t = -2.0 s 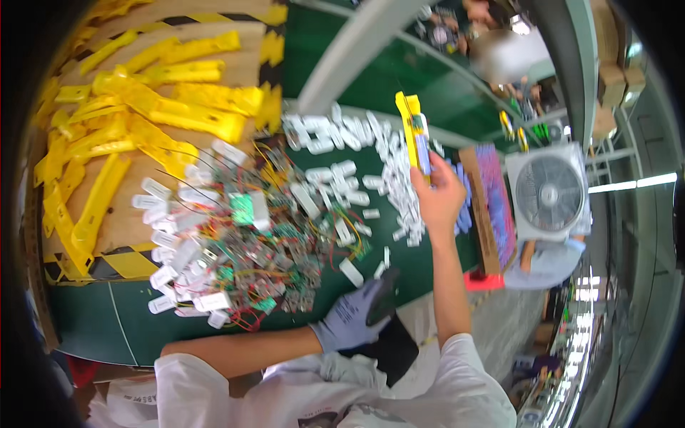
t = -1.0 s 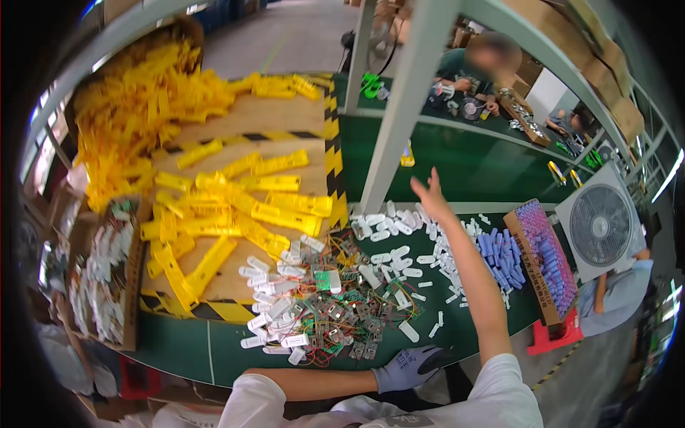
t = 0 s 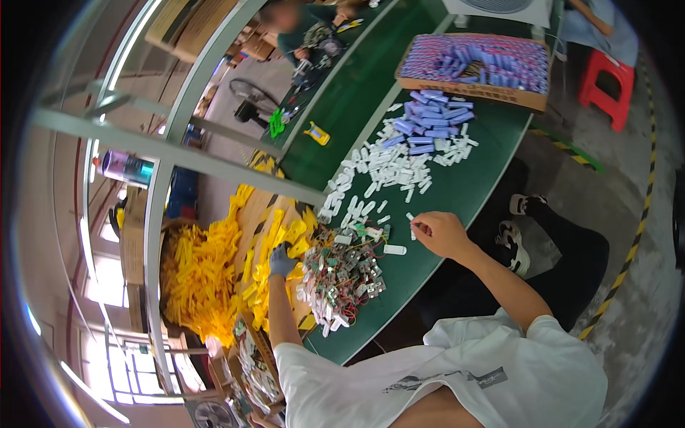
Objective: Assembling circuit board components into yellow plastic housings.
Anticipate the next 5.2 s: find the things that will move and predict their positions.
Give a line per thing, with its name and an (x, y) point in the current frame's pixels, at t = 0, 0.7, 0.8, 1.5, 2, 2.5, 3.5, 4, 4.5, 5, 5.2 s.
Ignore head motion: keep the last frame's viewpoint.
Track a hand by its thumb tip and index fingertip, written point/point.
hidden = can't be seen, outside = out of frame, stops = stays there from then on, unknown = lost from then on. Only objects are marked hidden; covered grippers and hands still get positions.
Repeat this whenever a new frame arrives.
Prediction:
yellow plastic housing: hidden (372, 317) (389, 313) (372, 280) (366, 256) (389, 244) (371, 243) (333, 245) (433, 244) stops
circuit board wired to white module: (393, 248) (393, 248) (393, 248) (452, 190) (432, 232) (443, 233) (430, 258) (439, 251) (444, 244) (440, 240) (439, 242)
left hand: (298, 261)/(290, 245) (359, 328)/(363, 310) (376, 322)/(385, 310) (383, 278)/(377, 271) (386, 254)/(365, 246) (400, 251)/(403, 231) (387, 248)/(369, 238) (347, 243)/(326, 233) (438, 259)/(416, 220) (431, 245)/(421, 225) (431, 245)/(423, 224)
right hand: (416, 228)/(417, 225) (411, 244)/(409, 235) (407, 250)/(405, 241) (453, 191)/(454, 176) (424, 239)/(426, 224) (429, 265)/(430, 214) (429, 262)/(420, 233) (446, 272)/(428, 247) (439, 236)/(442, 237) (441, 232)/(450, 241) (444, 240)/(449, 240)

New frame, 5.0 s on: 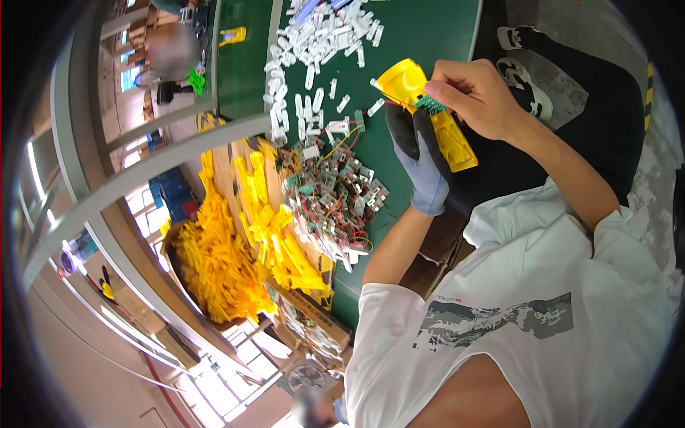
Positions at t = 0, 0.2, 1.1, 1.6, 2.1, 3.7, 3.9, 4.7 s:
yellow plastic housing: (428, 114) (430, 115) (424, 112) (422, 111) (428, 114) (373, 120) (384, 112) (412, 109)
circuit board wired to white module: (429, 104) (431, 106) (418, 101) (414, 98) (417, 100) (360, 112) (361, 111) hidden
left hand: (420, 115)/(395, 94) (420, 116)/(396, 91) (399, 118)/(377, 81) (404, 109)/(380, 87) (409, 113)/(379, 91) (358, 138)/(364, 122) (365, 143)/(337, 133) (393, 132)/(390, 116)
right hand: (426, 91)/(447, 101) (436, 102)/(444, 99) (429, 97)/(429, 92) (427, 95)/(440, 92) (430, 97)/(440, 90) (415, 160)/(395, 114) (432, 129)/(411, 97) (442, 114)/(413, 97)

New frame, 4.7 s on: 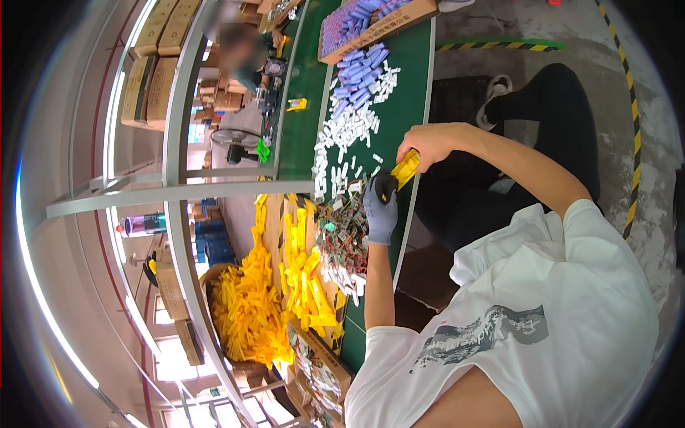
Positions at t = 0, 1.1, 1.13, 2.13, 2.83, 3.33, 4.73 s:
purple cylindrical battery: hidden (349, 104) (342, 105) (385, 169) stops
small white plastic piece: (377, 158) (377, 158) (377, 158) (377, 158) (384, 161) (417, 92) (431, 140)
left hand: (392, 190)/(389, 178) (414, 177)/(397, 172) (414, 177)/(397, 171) (418, 183)/(400, 169) (420, 179)/(405, 169) (422, 181)/(404, 170) (408, 187)/(394, 177)
right hand: (420, 171)/(402, 163) (367, 97)/(363, 91) (364, 97)/(359, 91) (402, 153)/(395, 152) (388, 155)/(385, 153) (410, 77)/(410, 74) (440, 133)/(438, 131)

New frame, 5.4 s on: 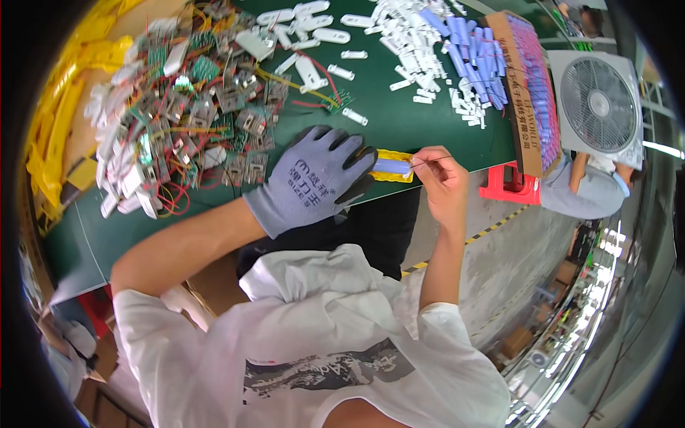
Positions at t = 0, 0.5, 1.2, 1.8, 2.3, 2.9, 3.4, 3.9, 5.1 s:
yellow plastic housing: (377, 165) (365, 169) (362, 164) (357, 114) (324, 123) (322, 119) (309, 124) (323, 129) (320, 129)
circuit board wired to white module: hidden hidden hidden (360, 95) (329, 101) (320, 101) (307, 100) (326, 106) (327, 105)
purple cylindrical battery: (392, 166) (392, 166) (393, 172) (389, 158) (335, 165) (336, 157) (329, 161) (337, 170) (340, 167)
white oblong plastic cover: hidden hidden hidden hidden hidden (338, 28) (375, 15) (368, 120) (351, 112)
left hand: (358, 184)/(369, 153) (345, 189)/(360, 157) (332, 176)/(352, 146) (365, 126)/(340, 58) (335, 123)/(328, 69) (332, 112)/(321, 73) (316, 106)/(314, 86) (330, 112)/(335, 89) (327, 107)/(330, 88)
right hand: (418, 163)/(417, 158) (407, 169)/(407, 160) (374, 185)/(390, 148) (344, 172)/(373, 151) (358, 117)/(365, 108) (347, 36)/(356, 36) (357, 30)/(360, 13) (368, 122)/(348, 118) (343, 127)/(353, 101)

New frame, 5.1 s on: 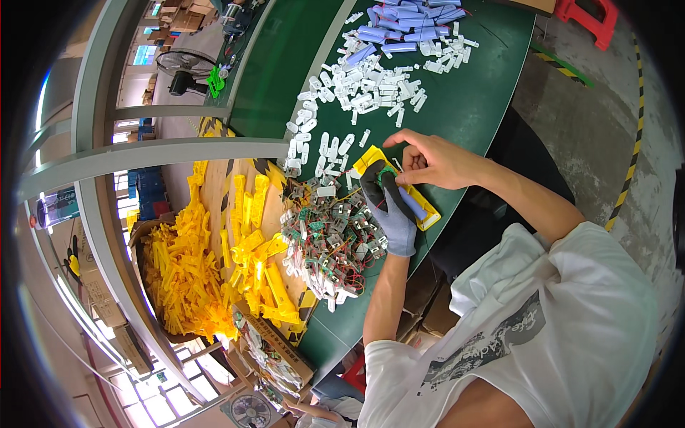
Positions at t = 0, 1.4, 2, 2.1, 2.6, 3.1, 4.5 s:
yellow plastic housing: (398, 188) (405, 187) (403, 183) (401, 184) (291, 82) (275, 93) (272, 65)
circuit board wired to white module: (386, 174) (393, 173) (391, 173) (385, 172) (273, 76) hidden hidden
purple cylindrical battery: (414, 205) (422, 202) (421, 199) (415, 201) hidden hidden (274, 65)
left hand: (387, 177)/(379, 165) (392, 178)/(381, 164) (392, 176)/(384, 164) (383, 172)/(375, 162) (283, 69)/(253, 83) (266, 78)/(252, 86) (274, 207)/(249, 185)
right hand: (400, 179)/(394, 158) (409, 178)/(390, 158) (408, 180)/(390, 162) (407, 180)/(390, 160) (411, 205)/(400, 194) (425, 223)/(413, 211) (413, 198)/(408, 192)

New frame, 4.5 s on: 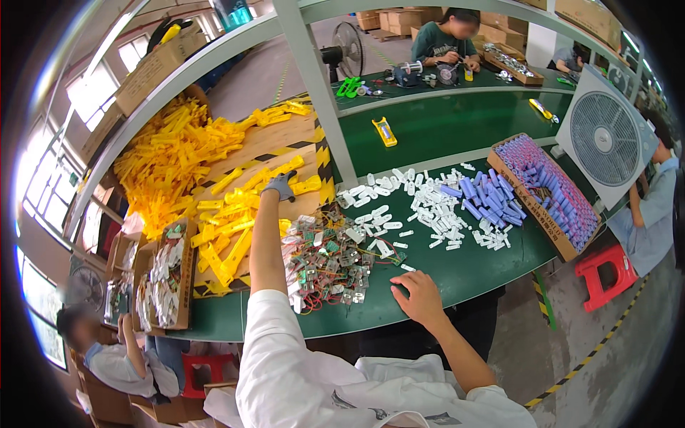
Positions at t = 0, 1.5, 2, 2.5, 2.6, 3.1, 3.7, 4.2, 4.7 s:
bunch of yellow plastic housings: (291, 180) (299, 142) (299, 171) (303, 165) (314, 175) (365, 197) (357, 210) stops
yellow plastic housing: hidden hidden hidden hidden hidden hidden (330, 277) (382, 283) (421, 308)
circuit board wired to white module: (391, 253) (391, 253) (391, 253) hidden hidden hidden (389, 252) (422, 286) (432, 290)
left hand: (289, 199)/(292, 168) (291, 159)/(289, 140) (288, 191)/(290, 165) (288, 193)/(289, 163) (298, 197)/(301, 165) (349, 206)/(360, 180) (345, 283)/(349, 268) (382, 286)/(401, 271) (425, 323)/(435, 305)
right hand: (394, 289)/(394, 283) (397, 301)/(398, 293) (391, 285)/(394, 281) (399, 282)/(401, 282) (400, 287)/(402, 287) (410, 329)/(409, 333) (393, 263)/(399, 251) (432, 310)/(436, 303) (451, 297)/(437, 298)

